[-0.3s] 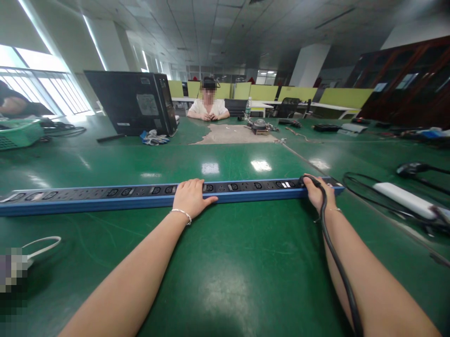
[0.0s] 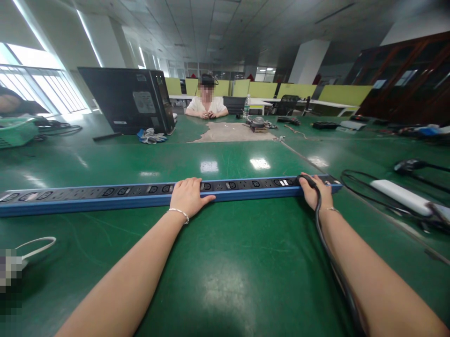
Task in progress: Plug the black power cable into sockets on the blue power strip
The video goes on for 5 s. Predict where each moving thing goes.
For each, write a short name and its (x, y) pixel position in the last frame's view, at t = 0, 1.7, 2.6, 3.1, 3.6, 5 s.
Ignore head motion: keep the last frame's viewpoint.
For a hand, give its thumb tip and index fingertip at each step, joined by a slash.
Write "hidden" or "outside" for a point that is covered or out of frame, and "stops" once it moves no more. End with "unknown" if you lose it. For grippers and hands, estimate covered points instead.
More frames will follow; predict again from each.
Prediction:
black power cable with plug: (323, 242) (338, 241) (336, 242) (330, 239) (330, 239) (324, 242)
right hand: (302, 180)/(300, 176) (315, 179)/(313, 175) (315, 180)/(314, 176) (313, 176)/(308, 174) (304, 178)/(301, 175) (302, 181)/(304, 176)

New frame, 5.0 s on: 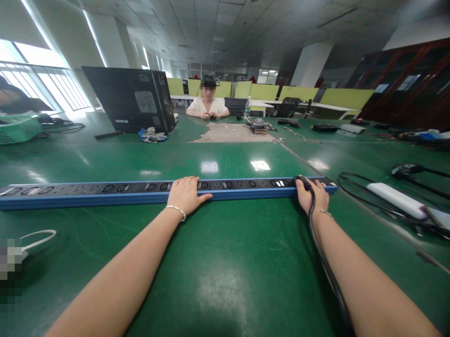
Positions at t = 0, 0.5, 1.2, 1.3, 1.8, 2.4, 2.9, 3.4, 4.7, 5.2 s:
black power cable with plug: (316, 242) (327, 239) (288, 239) (288, 239) (280, 241) (277, 241) (276, 242) (279, 244) (229, 242) (224, 244)
right hand: (296, 182)/(299, 177) (314, 174)/(312, 171) (266, 177)/(265, 178) (266, 177)/(266, 179) (264, 182)/(265, 179) (264, 185)/(261, 176) (264, 186)/(261, 177) (266, 183)/(265, 174) (211, 184)/(211, 176) (214, 187)/(214, 178)

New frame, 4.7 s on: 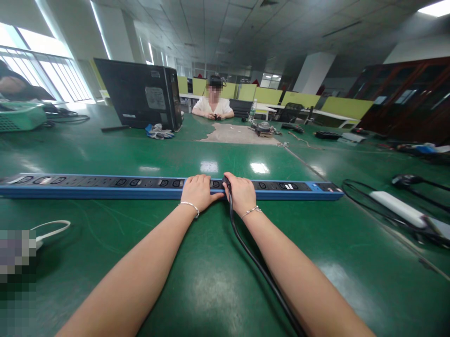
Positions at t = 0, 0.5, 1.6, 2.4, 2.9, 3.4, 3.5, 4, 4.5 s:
black power cable with plug: (241, 242) (235, 243) (232, 239) (232, 244) (231, 241) (185, 235) (174, 240) (178, 244) (179, 246)
right hand: (224, 183)/(224, 175) (227, 186)/(226, 178) (230, 191)/(227, 180) (240, 186)/(234, 181) stops

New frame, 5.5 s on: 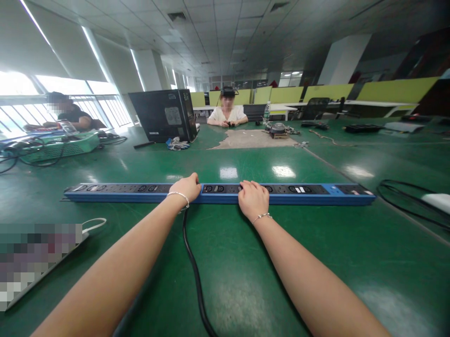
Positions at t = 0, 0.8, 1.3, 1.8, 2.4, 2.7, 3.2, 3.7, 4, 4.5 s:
black power cable with plug: (188, 248) (178, 232) (149, 252) (152, 251) (150, 253) (151, 254) (152, 255) (154, 257) (154, 256) (166, 249)
left hand: (199, 185)/(196, 185) (172, 149)/(168, 149) (160, 181)/(159, 183) (163, 181)/(160, 182) (162, 183)/(159, 184) (164, 184)/(162, 184) (165, 185)/(162, 185) (165, 184)/(163, 184) (165, 184)/(163, 185) (177, 171)/(174, 173)

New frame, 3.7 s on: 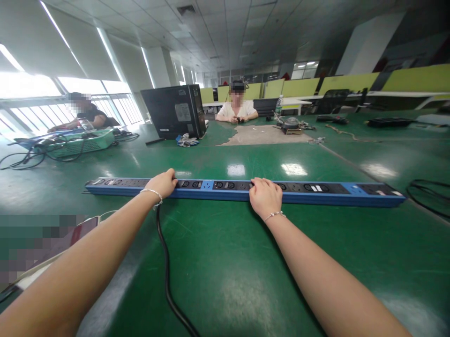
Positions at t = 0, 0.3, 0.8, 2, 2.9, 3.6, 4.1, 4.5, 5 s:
black power cable with plug: (167, 249) (166, 248) (178, 242) (191, 246) (196, 248) (207, 237) (230, 245) stops
left hand: (176, 180)/(174, 180) (176, 180)/(175, 181) (189, 167)/(186, 169) (207, 179)/(206, 179) (209, 179)/(207, 180) (223, 163)/(221, 165) (242, 176)/(240, 177) (245, 178)/(242, 175) (247, 180)/(243, 177)

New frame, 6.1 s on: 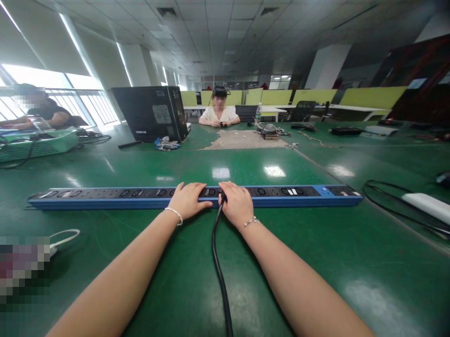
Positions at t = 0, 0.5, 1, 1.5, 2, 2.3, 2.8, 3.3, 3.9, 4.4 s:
black power cable with plug: (214, 253) (218, 252) (218, 252) (219, 254) (290, 250) (299, 252) (291, 255) (288, 256) (288, 256) (308, 250)
right hand: (222, 196)/(219, 185) (224, 196)/(219, 185) (222, 193)/(221, 186) (222, 192)/(221, 186) (273, 181)/(272, 177) (278, 187)/(273, 182) (274, 190)/(270, 184) (273, 192)/(270, 184) (274, 190)/(274, 183) (299, 179)/(295, 173)

